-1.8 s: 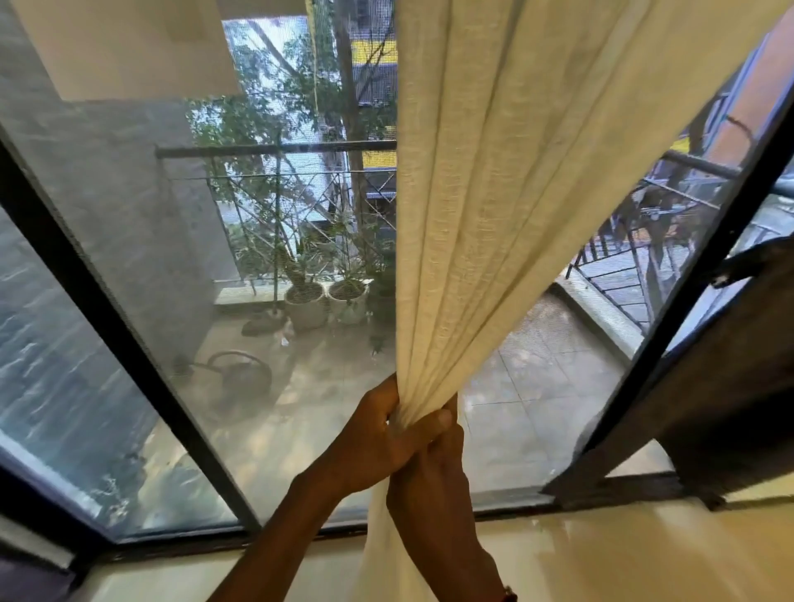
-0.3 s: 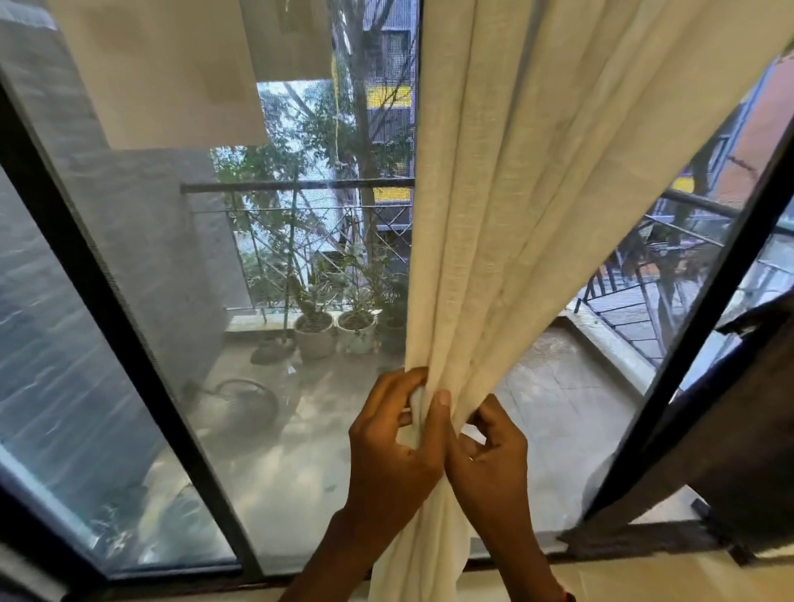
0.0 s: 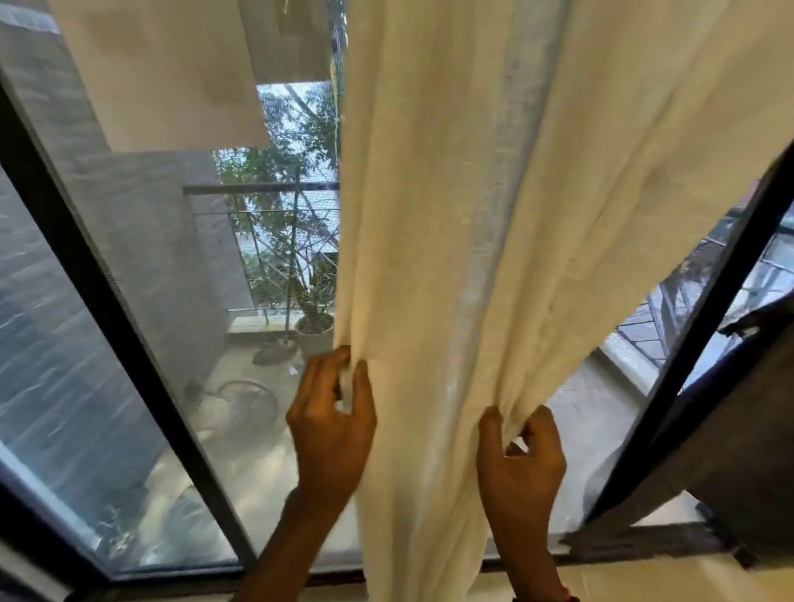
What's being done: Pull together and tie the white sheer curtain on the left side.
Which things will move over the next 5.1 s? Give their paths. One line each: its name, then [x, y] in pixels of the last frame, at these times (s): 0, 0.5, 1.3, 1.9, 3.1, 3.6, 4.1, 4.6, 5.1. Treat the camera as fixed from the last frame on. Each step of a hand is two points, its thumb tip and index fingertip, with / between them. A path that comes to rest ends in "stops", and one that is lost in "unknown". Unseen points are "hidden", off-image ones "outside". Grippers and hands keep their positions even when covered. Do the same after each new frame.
white sheer curtain: [478, 273] [497, 260] [495, 264] [495, 264] [496, 264] [502, 277] [505, 283] [509, 284] [480, 279]
left hand: [360, 369]/[351, 356] [433, 397]/[426, 382] [428, 384]/[429, 365] [438, 388]/[427, 365] [433, 391]/[434, 376] [401, 395]/[414, 381] [429, 401]/[427, 381] [442, 418]/[408, 347] [440, 395]/[431, 373]
right hand: [491, 408]/[497, 415] [437, 412]/[443, 404] [451, 407]/[449, 405] [446, 409]/[445, 400] [449, 419]/[442, 419] [468, 429]/[479, 442] [475, 437]/[491, 433] [425, 448]/[457, 399] [483, 444]/[475, 429]

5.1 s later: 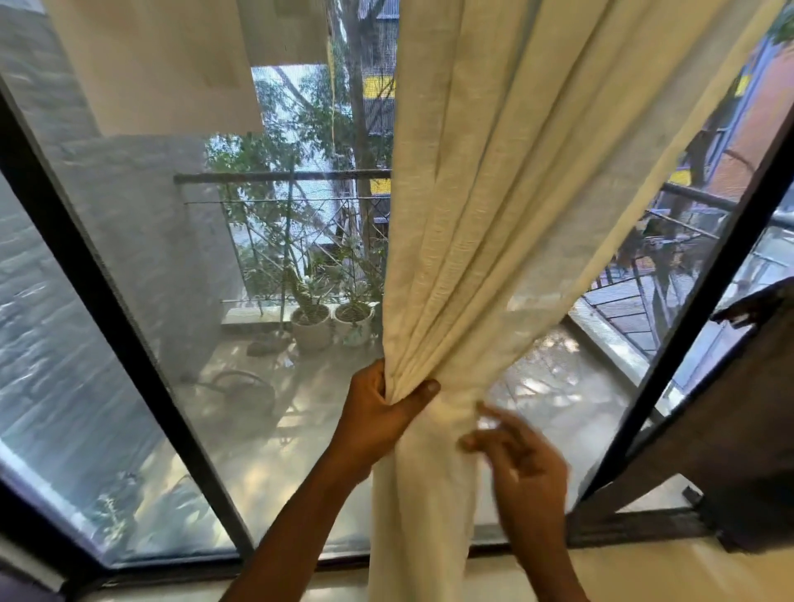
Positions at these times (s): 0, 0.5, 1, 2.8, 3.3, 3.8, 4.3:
white sheer curtain: [478, 267] [470, 285] [460, 285] [526, 269] [540, 268] [537, 270] [517, 263]
white fabric tie strip: hidden [478, 467] [467, 532] [470, 411] [484, 434] [493, 428] [472, 406]
left hand: [437, 382]/[429, 360] [431, 412]/[434, 401] [419, 400]/[421, 385] [439, 361]/[470, 356] [475, 366]/[495, 384] [443, 384]/[445, 415] [440, 440]/[456, 420]
right hand: [479, 430]/[472, 415] [449, 438]/[437, 407] [467, 511]/[446, 488] [627, 330]/[627, 356] [508, 408]/[512, 389] [527, 446]/[534, 434] [514, 434]/[501, 414]

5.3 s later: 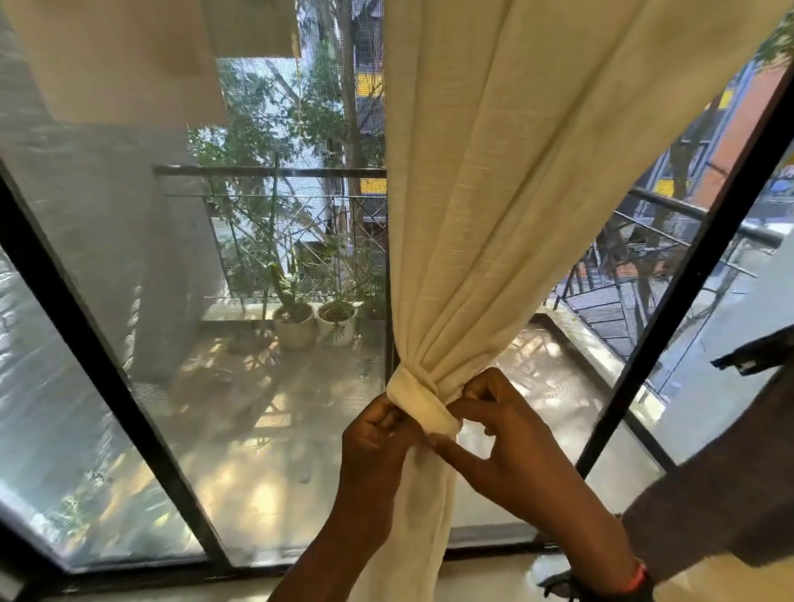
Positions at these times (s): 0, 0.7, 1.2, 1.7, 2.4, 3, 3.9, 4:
white sheer curtain: [471, 267] [464, 253] [460, 244] [479, 246] [522, 250] [498, 252] [559, 267] [565, 270]
white fabric tie strip: [422, 403] [425, 394] [392, 375] [405, 378] [462, 394] [449, 388] [507, 372] [511, 376]
left hand: [425, 414]/[417, 384] [434, 469]/[424, 457] [488, 389]/[477, 373] [485, 376]/[490, 336] [497, 395]/[436, 322] [480, 376]/[450, 349] [463, 384]/[462, 390] [473, 389]/[471, 394]
right hand: [426, 442]/[431, 420] [433, 423]/[453, 399] [452, 444]/[448, 413] [466, 420]/[460, 406] [483, 462]/[480, 440] [493, 410]/[485, 402] [569, 390]/[568, 383] [566, 394]/[565, 389]

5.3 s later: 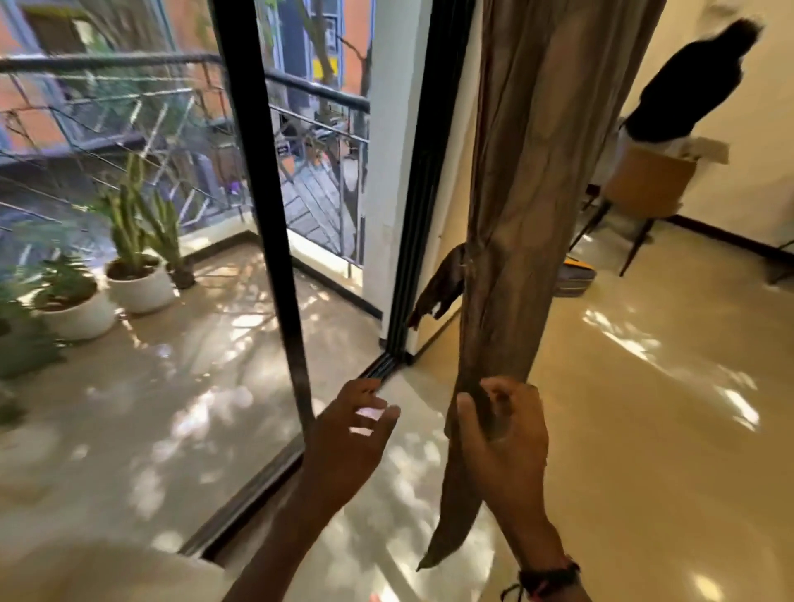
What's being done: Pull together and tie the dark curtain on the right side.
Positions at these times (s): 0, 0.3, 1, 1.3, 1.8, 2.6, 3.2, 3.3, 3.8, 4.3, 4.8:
dark brown curtain: [527, 211] [517, 157] [347, 151] [366, 141] [377, 127] [372, 113] [416, 119] [419, 121] [393, 144] [389, 150] [394, 143]
left hand: [399, 411]/[383, 385] [446, 342]/[396, 298] [205, 278]/[209, 289] [232, 278]/[234, 296] [253, 293]/[239, 299] [315, 294]/[255, 299] [369, 290]/[316, 260] [342, 292]/[295, 265] [208, 312]/[206, 312] [229, 321]/[231, 315] [273, 325]/[264, 311]
right hand: [462, 393]/[484, 381] [418, 372]/[441, 326] [333, 328]/[324, 269] [374, 310]/[365, 251] [380, 292]/[393, 230] [368, 313]/[368, 266] [386, 324]/[384, 270] [391, 323]/[393, 258] [407, 260]/[432, 206] [370, 266]/[411, 201] [355, 284]/[365, 203]

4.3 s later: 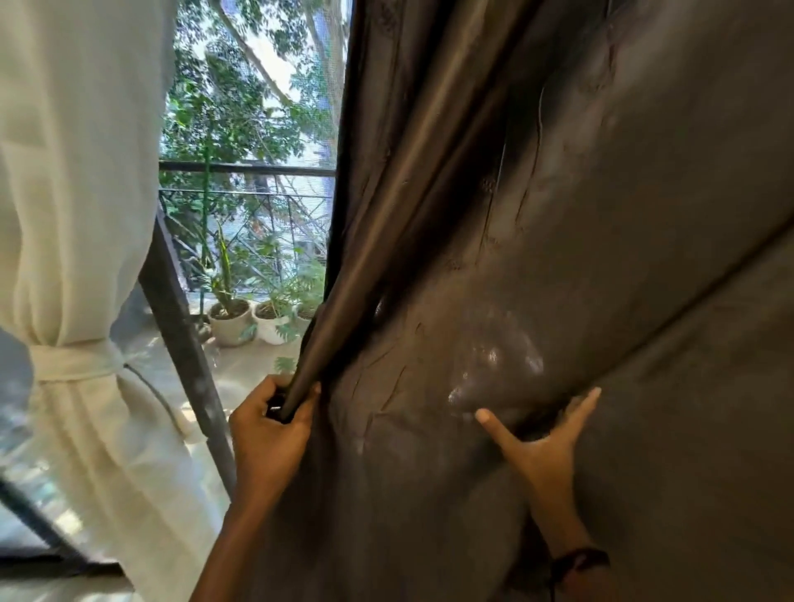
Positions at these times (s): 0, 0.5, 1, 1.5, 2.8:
dark brown curtain: [546, 310] [557, 306] [560, 315] [615, 328] [673, 350]
left hand: [316, 390]/[310, 387] [344, 416]/[336, 400] [419, 473]/[408, 432] [478, 501]/[464, 412] [528, 408]/[527, 410]
right hand: [472, 422]/[591, 378] [441, 430]/[527, 352] [457, 469]/[485, 440] [458, 534]/[488, 464] [439, 501]/[471, 451]

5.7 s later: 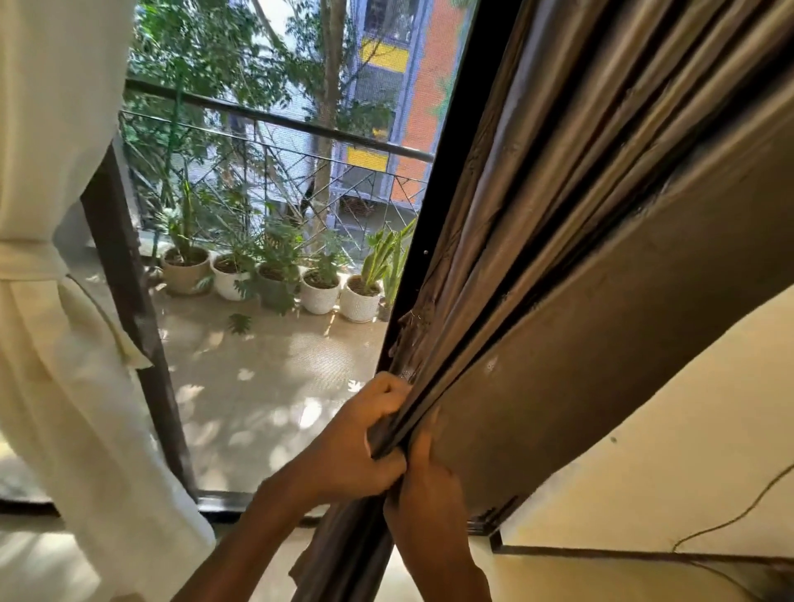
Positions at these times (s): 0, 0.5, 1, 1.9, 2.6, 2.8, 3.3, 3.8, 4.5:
dark brown curtain: [564, 261] [571, 260] [543, 253] [518, 237] [553, 257] [551, 256] [557, 252] [569, 243] [509, 245]
left hand: [411, 442]/[438, 400] [462, 398]/[443, 400] [374, 337]/[343, 368] [350, 339]/[357, 347] [409, 421]/[427, 363] [409, 428]/[428, 357] [426, 431]/[444, 361] [454, 371]/[445, 367] [388, 340]/[384, 335]

